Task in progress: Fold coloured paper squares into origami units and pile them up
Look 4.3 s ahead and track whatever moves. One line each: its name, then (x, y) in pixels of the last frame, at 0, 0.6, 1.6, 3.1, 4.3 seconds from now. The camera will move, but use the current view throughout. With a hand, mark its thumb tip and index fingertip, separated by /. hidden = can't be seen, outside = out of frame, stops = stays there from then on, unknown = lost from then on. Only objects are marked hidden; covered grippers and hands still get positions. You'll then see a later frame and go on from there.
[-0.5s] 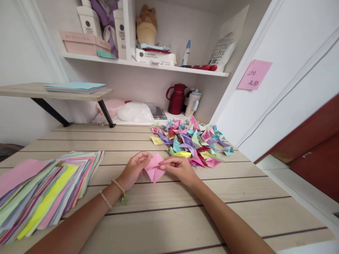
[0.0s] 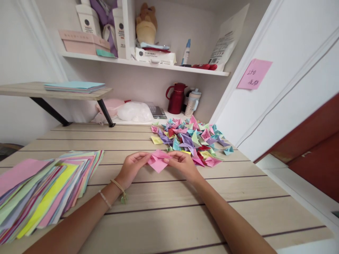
left hand: (151, 157)/(152, 156) (153, 161)/(149, 156) (154, 162)/(154, 164) (156, 163)/(153, 157) (153, 161)/(155, 166)
right hand: (166, 161)/(164, 157) (168, 158)/(167, 158) (161, 164)/(159, 169) (167, 165)/(157, 159) (164, 161)/(163, 163)

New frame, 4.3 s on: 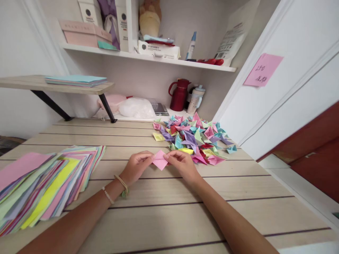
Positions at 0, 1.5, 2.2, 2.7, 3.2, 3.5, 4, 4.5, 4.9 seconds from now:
pink origami paper: (160, 160) (158, 160) (158, 159) (159, 161) (160, 164) (160, 163) (160, 164) (156, 166) (155, 166)
left hand: (155, 158)/(157, 163) (158, 163)/(159, 155) (158, 161)/(159, 159) (158, 161)/(158, 165) (159, 162)/(161, 163) (158, 160)/(159, 157) (161, 166)/(163, 165) (157, 161)/(161, 163) (156, 158)/(159, 160)
right hand: (166, 158)/(165, 160) (162, 166)/(161, 154) (165, 160)/(161, 160) (163, 161)/(160, 161) (163, 167)/(159, 159) (166, 163)/(160, 161) (164, 162)/(160, 157) (164, 166)/(162, 166) (159, 168)/(158, 168)

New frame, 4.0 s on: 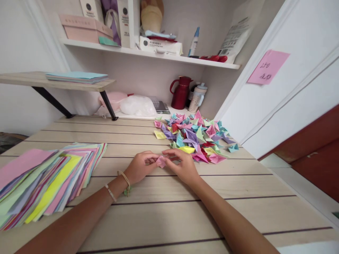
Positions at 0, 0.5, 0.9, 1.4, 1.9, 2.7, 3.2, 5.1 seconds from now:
pink origami paper: (161, 162) (158, 164) (156, 163) (157, 162) (155, 163) (159, 160) (158, 157) (205, 130)
left hand: (162, 163)/(164, 163) (158, 159)/(162, 161) (158, 156)/(160, 158) (156, 154)/(157, 154) (154, 153)/(155, 154) (161, 162)/(161, 160) (161, 159)/(159, 159) unknown
right hand: (165, 160)/(162, 155) (165, 164)/(163, 164) (160, 165)/(160, 166) (161, 163)/(160, 156) (159, 165)/(156, 162) (163, 161)/(160, 159) (159, 164)/(159, 159) (202, 137)/(210, 127)

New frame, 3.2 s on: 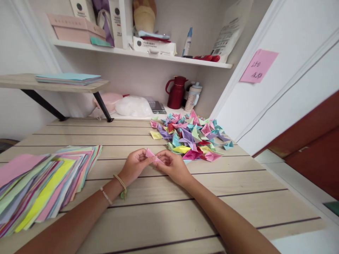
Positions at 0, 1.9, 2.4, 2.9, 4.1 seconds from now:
pink origami paper: (154, 157) (199, 129) stops
pink origami paper: (19, 167) (19, 167) (64, 152) (88, 143) (152, 150)
stack of coloured paper squares: (50, 182) (50, 182) (84, 158) (97, 149) (89, 147)
right hand: (154, 164)/(155, 159) (197, 136)/(204, 126) (192, 138)/(196, 129) (191, 138)/(195, 129) (170, 148)/(169, 154)

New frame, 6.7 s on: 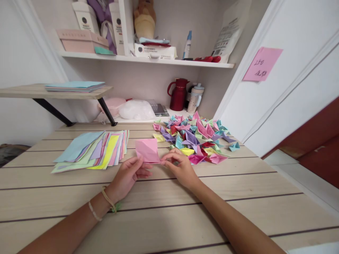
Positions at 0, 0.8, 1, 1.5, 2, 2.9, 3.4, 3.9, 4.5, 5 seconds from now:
pink origami paper: (148, 151) (151, 154) (151, 153) (159, 166) (157, 166) (161, 172) (158, 177) (163, 179) (158, 182) (156, 169)
left hand: (144, 159)/(148, 161) (146, 165)/(149, 162) (146, 164)/(146, 161) (149, 164)/(148, 164) (149, 164)/(149, 163) (152, 168)/(152, 166) (150, 164)/(154, 161) (153, 165)/(156, 171) (153, 169)/(154, 169) (152, 170)/(151, 165)
right hand: (162, 162)/(162, 161) (163, 163)/(165, 163) (164, 162)/(164, 154) (162, 166)/(165, 166) (162, 164)/(162, 164) (166, 171)/(158, 169) (162, 170)/(152, 165) (164, 170)/(155, 172) (163, 174)/(153, 171) (161, 168)/(162, 167)

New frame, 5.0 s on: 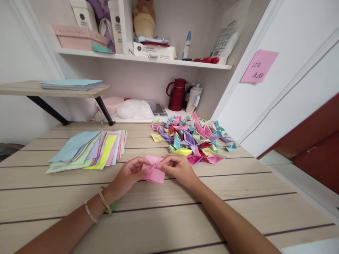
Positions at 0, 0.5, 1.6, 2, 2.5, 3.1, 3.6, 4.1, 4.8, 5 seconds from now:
pink origami paper: (154, 169) (155, 166) (151, 162) (152, 166) (155, 165) (149, 166) (152, 172) (157, 173) (152, 171) (151, 171)
left hand: (150, 170)/(149, 165) (151, 172)/(150, 163) (148, 165)/(149, 164) (148, 166)/(148, 164) (149, 170)/(147, 173) (149, 168)/(150, 163) (148, 169)/(149, 166) (150, 174)/(151, 171) (149, 170)/(147, 163) (149, 170)/(146, 161)
right hand: (159, 168)/(160, 167) (161, 162)/(162, 165) (158, 168)/(154, 162) (157, 167)/(153, 171) (159, 164)/(159, 172) (156, 168)/(152, 162) (159, 168)/(154, 167) (162, 165)/(156, 162) (156, 171)/(152, 165) (155, 172)/(151, 165)

